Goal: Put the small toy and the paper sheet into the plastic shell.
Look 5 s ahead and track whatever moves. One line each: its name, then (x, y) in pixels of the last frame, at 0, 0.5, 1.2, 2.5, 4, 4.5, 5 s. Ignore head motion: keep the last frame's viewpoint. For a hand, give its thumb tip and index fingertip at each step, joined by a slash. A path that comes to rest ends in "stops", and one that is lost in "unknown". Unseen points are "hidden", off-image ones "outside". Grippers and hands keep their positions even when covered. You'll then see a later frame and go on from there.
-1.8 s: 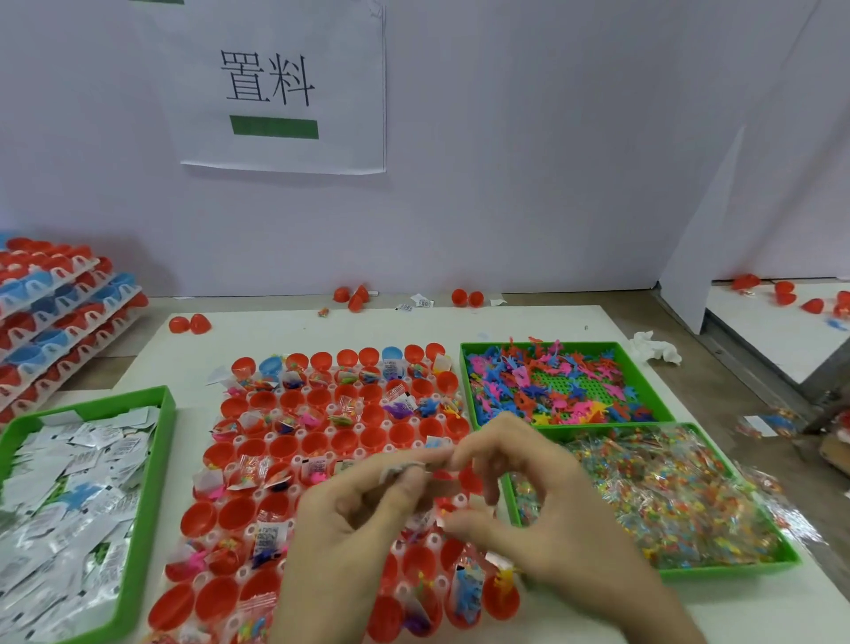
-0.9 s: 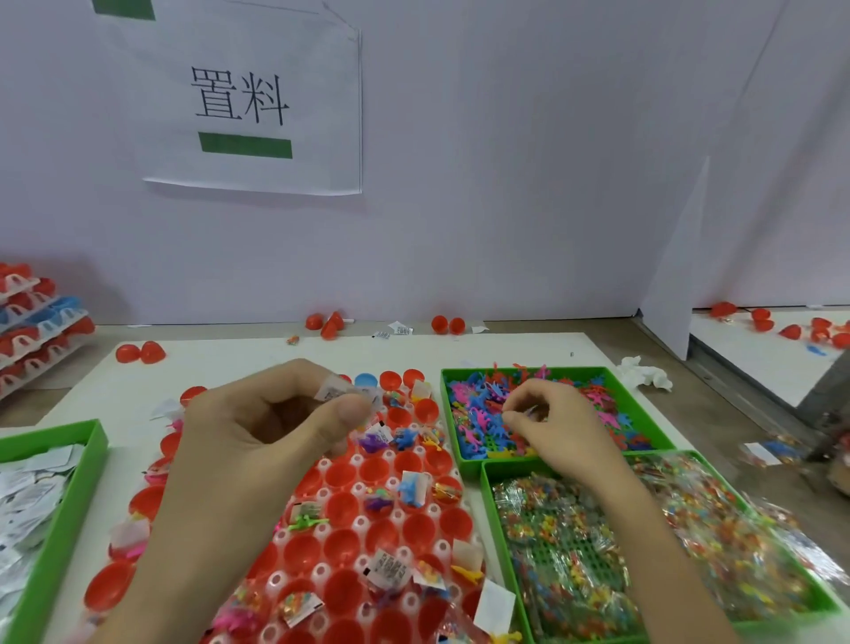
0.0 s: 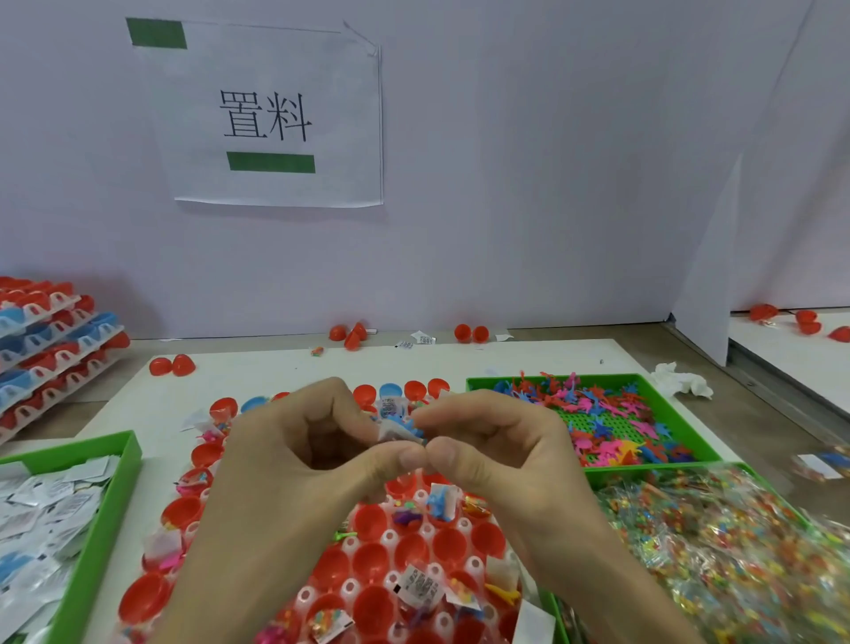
small white paper sheet: (394, 432) (418, 430) (410, 464) (400, 446) hidden hidden hidden
small blue toy: (405, 426) (408, 429) (411, 433) (413, 443) hidden (364, 463) (364, 463)
left hand: (450, 464)/(390, 457) (419, 439)/(415, 437) (406, 460)/(423, 413) (425, 475)/(422, 433) (42, 577)/(25, 579) unknown
right hand: (429, 435)/(412, 408) (411, 456)/(411, 422) (435, 447)/(413, 435) (420, 439)/(416, 426) (341, 451)/(345, 431) (524, 444)/(522, 432) (556, 438)/(560, 445)

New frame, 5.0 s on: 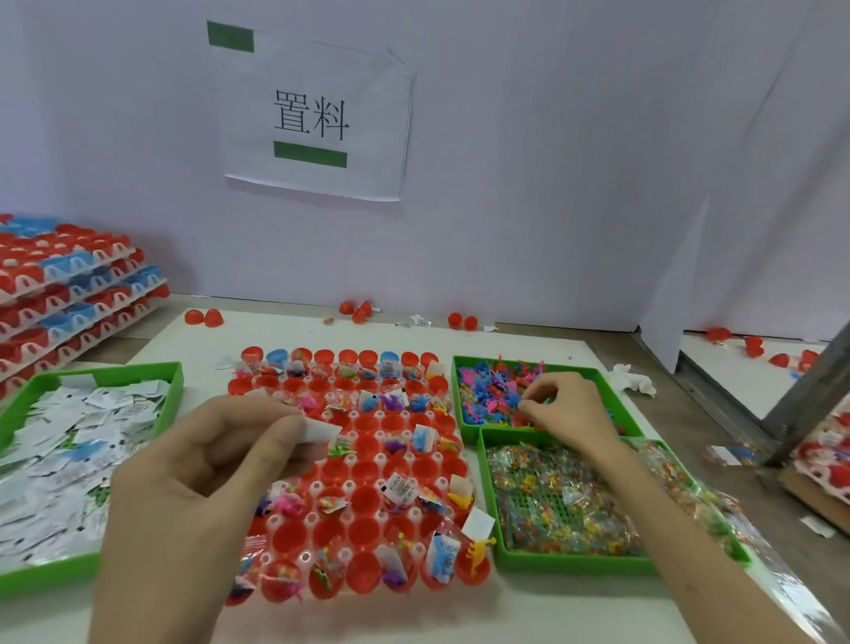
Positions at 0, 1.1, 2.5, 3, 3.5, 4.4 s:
small white paper sheet: (316, 432) (397, 476) (394, 529) (382, 539) (385, 441) hidden
small blue toy: hidden (389, 476) (391, 528) (380, 539) (380, 447) hidden
clear packet of colourful candy: hidden hidden (406, 496) (385, 519) hidden hidden
left hand: (298, 431)/(304, 408) (401, 499)/(404, 454) (418, 602)/(396, 522) unknown
right hand: (518, 406)/(519, 410) (449, 454)/(452, 435) (410, 506)/(426, 483) (409, 534)/(411, 535) (385, 448)/(385, 416) (363, 432)/(342, 423)

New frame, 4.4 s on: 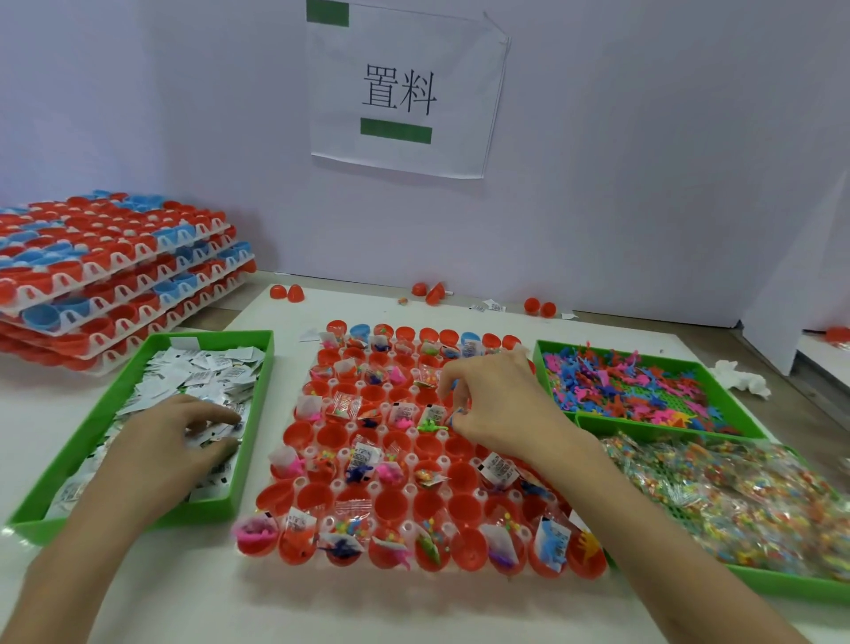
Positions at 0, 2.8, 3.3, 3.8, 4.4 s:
small white paper sheet: hidden (508, 430) (445, 427) (380, 423) (487, 468)
small blue toy: hidden (522, 443) (454, 442) (386, 441) (484, 476)
right hand: (454, 408)/(435, 397) (534, 472)/(540, 438) (617, 481)/(614, 461) (633, 488)/(630, 488) (597, 475)/(591, 448)

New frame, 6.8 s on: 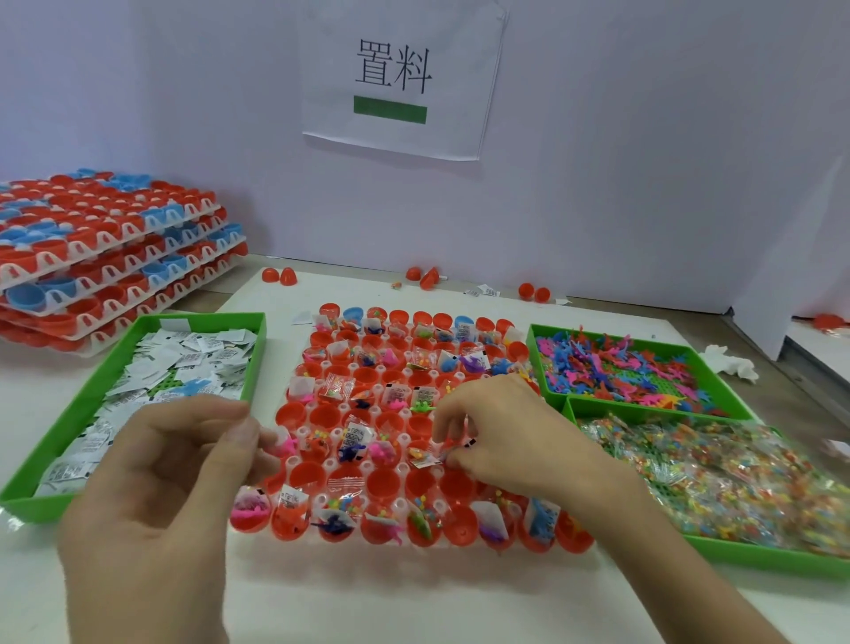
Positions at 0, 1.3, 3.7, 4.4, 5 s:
small white paper sheet: hidden hidden (236, 343) (540, 451) (543, 473)
small blue toy: hidden hidden (615, 335) (539, 456) (533, 476)

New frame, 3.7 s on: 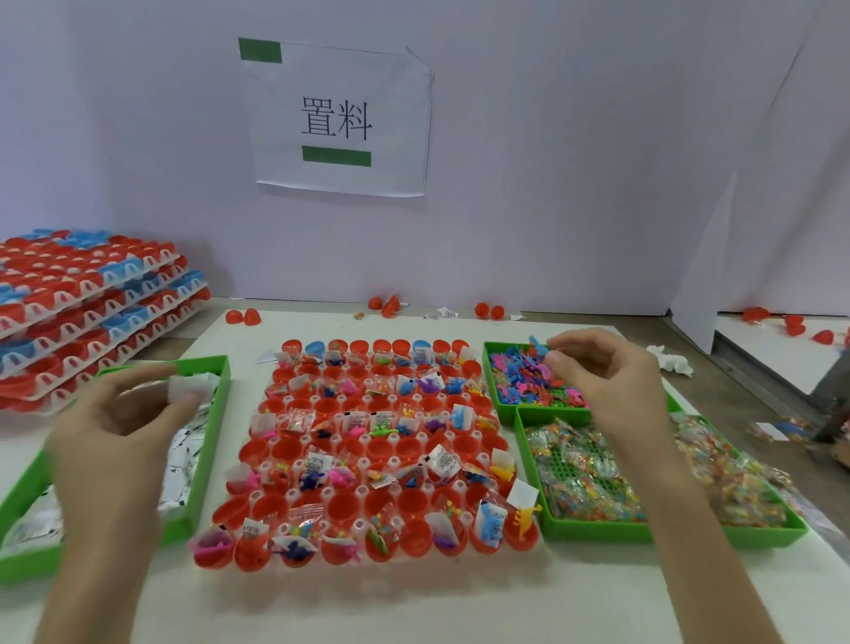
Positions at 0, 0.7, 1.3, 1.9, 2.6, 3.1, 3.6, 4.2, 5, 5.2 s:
small white paper sheet: (190, 389) (455, 458) (460, 477) (459, 475) (467, 477) (452, 480) (446, 496) (459, 484) (420, 514) (419, 517)
small blue toy: (539, 348) (455, 462) (451, 480) (452, 482) (461, 484) (444, 478) (435, 500) (455, 483) (411, 522) (410, 526)
clear packet of colourful candy: hidden hidden hidden hidden (617, 444) (462, 461) (440, 478) hidden hidden hidden
left hand: (221, 381)/(192, 353) (472, 469)/(448, 434) (469, 491)/(446, 447) (465, 494)/(450, 460) (477, 498)/(462, 462) (491, 510)/(448, 466) (467, 550)/(435, 502) (436, 523)/(402, 484) (184, 484)/(185, 460) (184, 487)/(190, 466)
right hand: (546, 356)/(547, 345) (475, 477)/(473, 451) (554, 483)/(549, 492) (604, 458)/(606, 451) (621, 436)/(637, 436) (468, 463)/(477, 455) (438, 516)/(451, 476) (449, 502)/(476, 453) (414, 510)/(372, 494) (408, 516)/(366, 500)

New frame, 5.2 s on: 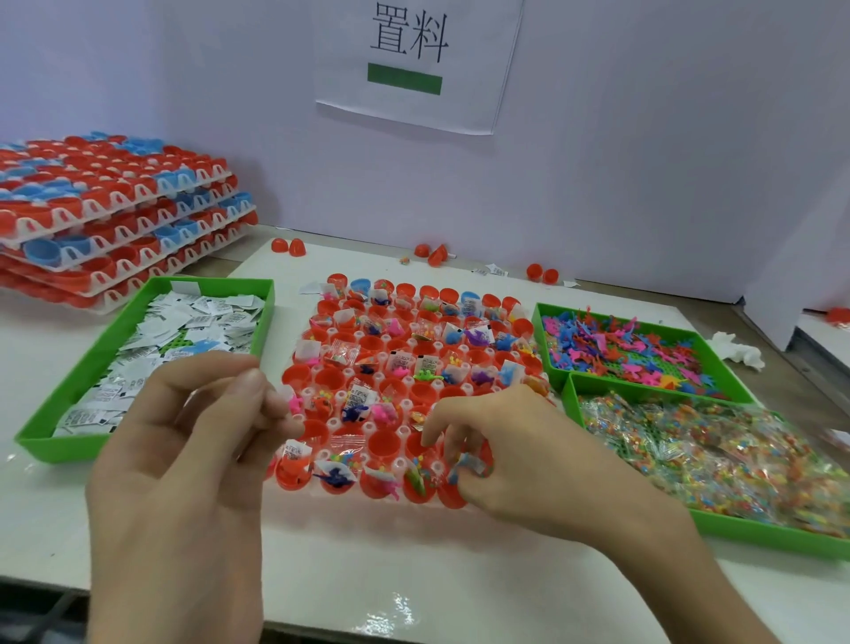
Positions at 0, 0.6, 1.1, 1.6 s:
left hand: (245, 389)/(252, 367) (486, 565)/(488, 530) (477, 529)/(484, 501) (479, 538)/(483, 509)

